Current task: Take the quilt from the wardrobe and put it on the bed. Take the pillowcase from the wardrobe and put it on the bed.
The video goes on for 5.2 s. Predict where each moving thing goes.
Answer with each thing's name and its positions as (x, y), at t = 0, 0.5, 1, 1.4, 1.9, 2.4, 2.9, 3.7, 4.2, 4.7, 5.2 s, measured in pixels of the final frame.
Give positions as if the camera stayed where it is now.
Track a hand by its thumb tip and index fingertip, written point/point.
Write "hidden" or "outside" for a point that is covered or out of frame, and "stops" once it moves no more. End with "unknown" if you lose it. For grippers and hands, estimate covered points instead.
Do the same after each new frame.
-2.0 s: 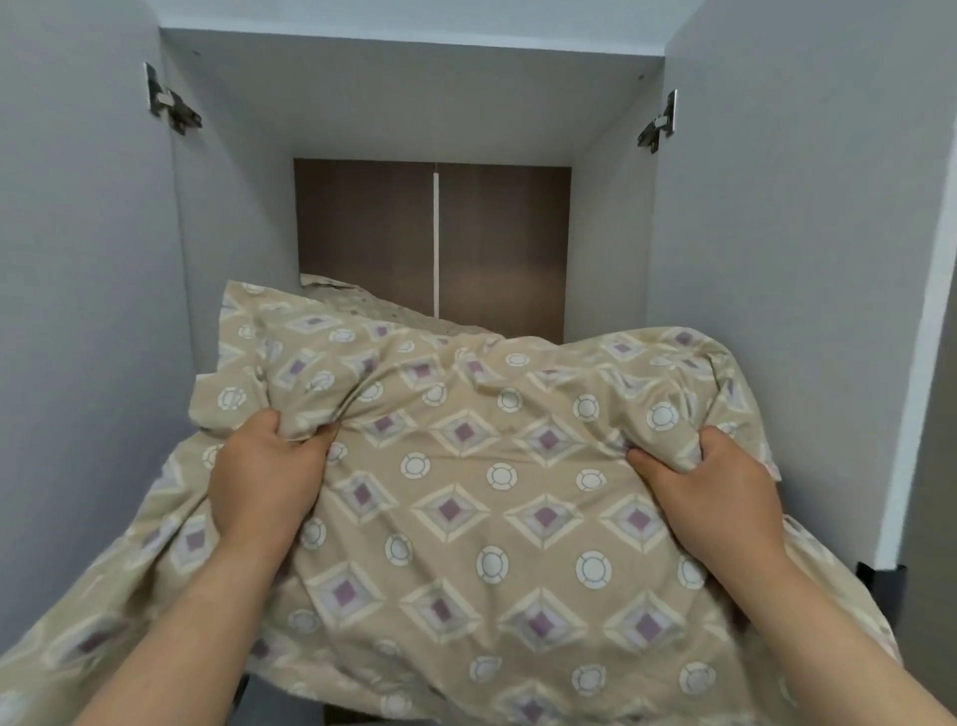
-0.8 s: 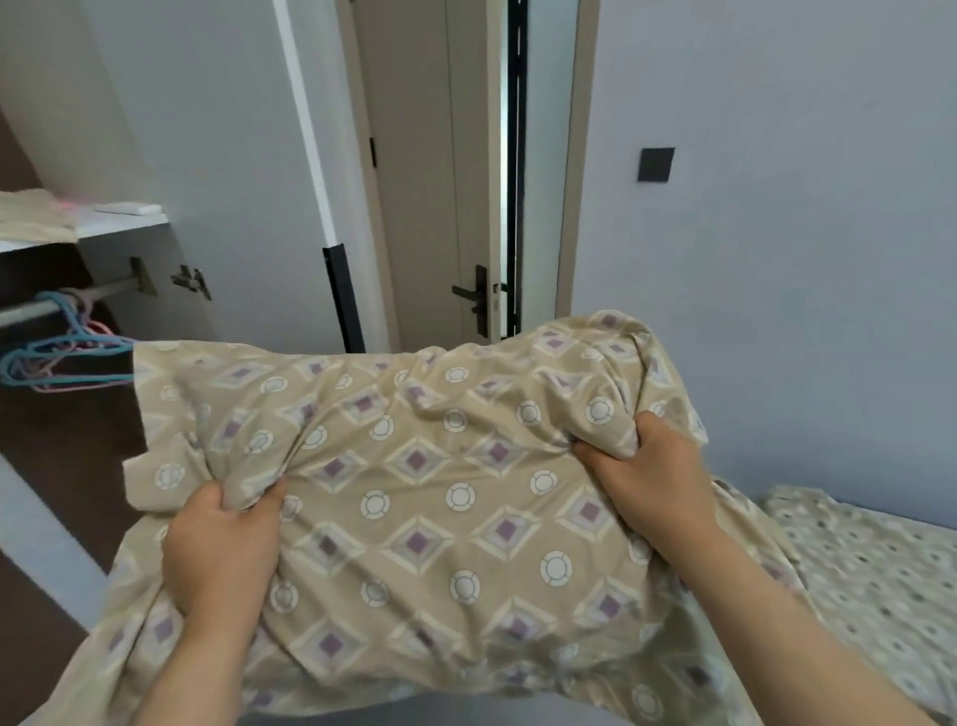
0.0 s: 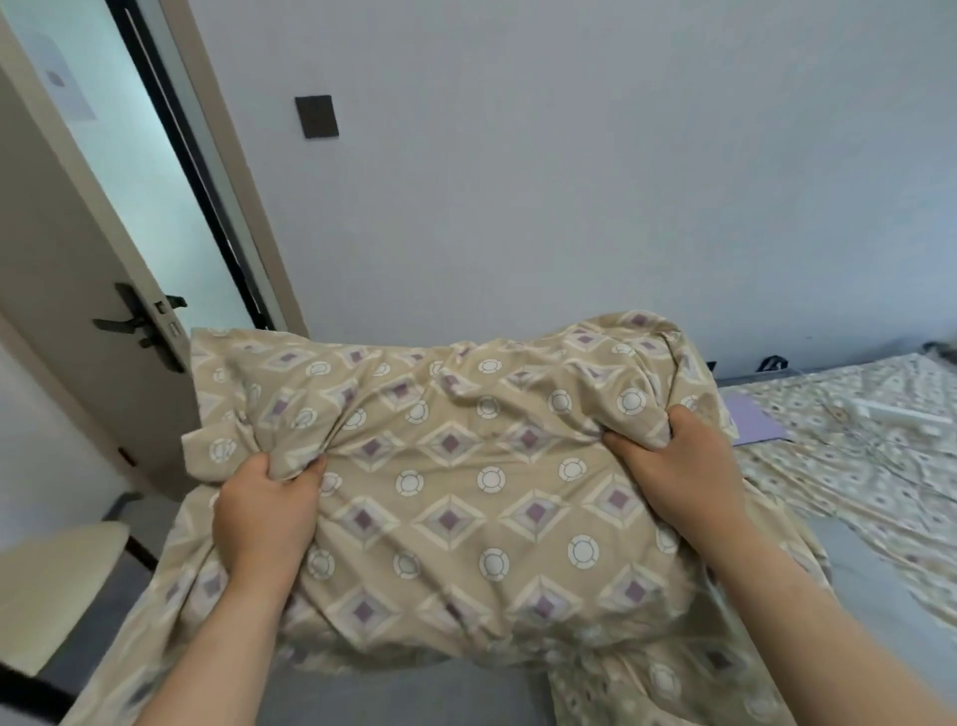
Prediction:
beige diamond-patterned pillow: (464, 501) (589, 400) outside hidden hidden outside outside outside outside hidden hidden
left hand: (317, 454)/(297, 481) (513, 361)/(493, 372) (805, 502)/(770, 506) outside outside outside outside outside (933, 587)/(926, 547) unknown
right hand: (605, 426)/(648, 442) (730, 424)/(772, 454) outside unknown

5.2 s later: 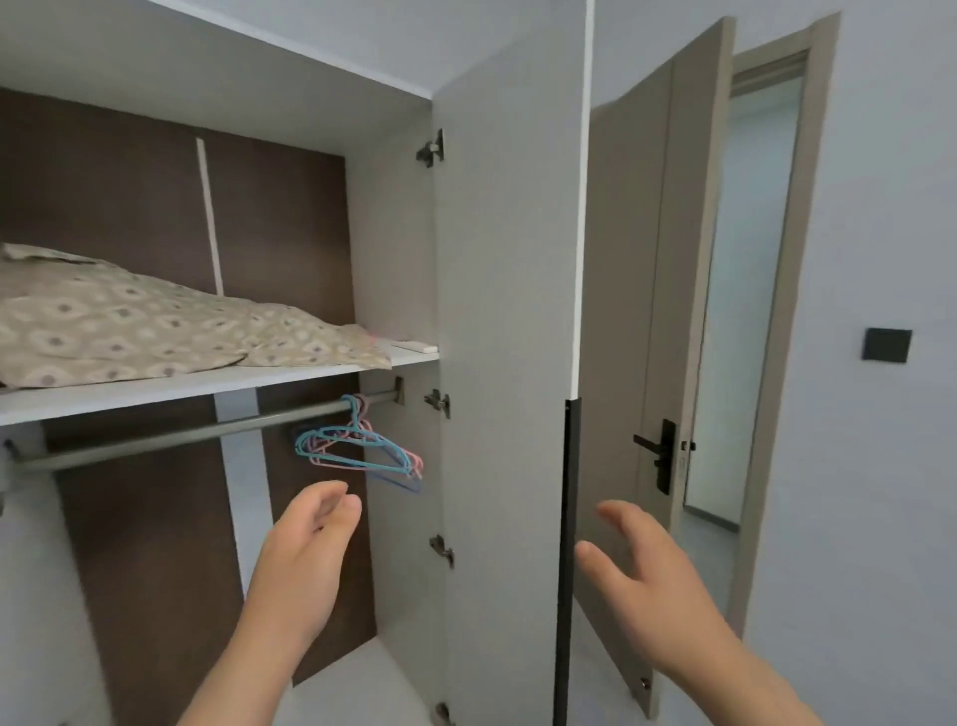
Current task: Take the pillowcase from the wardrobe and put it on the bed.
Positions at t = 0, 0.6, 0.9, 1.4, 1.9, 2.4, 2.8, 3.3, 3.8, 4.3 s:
beige diamond-patterned pillow: (165, 329) (165, 329) (165, 329) (165, 329) (165, 329) (181, 338) (186, 340) (184, 308) (227, 316) (293, 409)
left hand: (348, 494)/(353, 480) (216, 430)/(208, 420) (231, 395)/(211, 388) (156, 332)/(109, 320) (110, 288)/(61, 282) (129, 290)/(48, 303) (113, 304)/(78, 314) (95, 263)/(50, 268) (118, 268)/(72, 281) (179, 372)/(139, 393)
right hand: (580, 541)/(588, 495) (422, 436)/(428, 411) (394, 389)/(391, 373) (295, 335)/(311, 316) (263, 303)/(287, 305) (246, 311)/(276, 325) (253, 313)/(274, 321) (259, 273)/(282, 284) (310, 276)/(334, 288) (379, 350)/(407, 362)

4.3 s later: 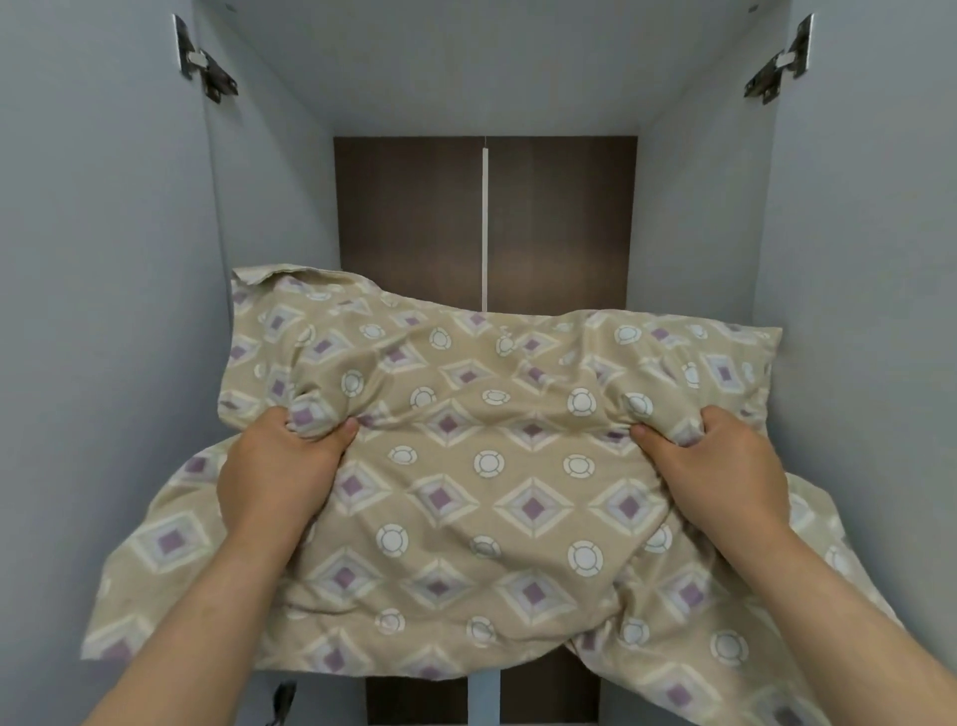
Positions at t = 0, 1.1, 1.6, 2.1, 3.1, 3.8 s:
beige diamond-patterned pillow: (478, 494) outside hidden hidden hidden hidden
left hand: (354, 415)/(314, 434) outside unknown

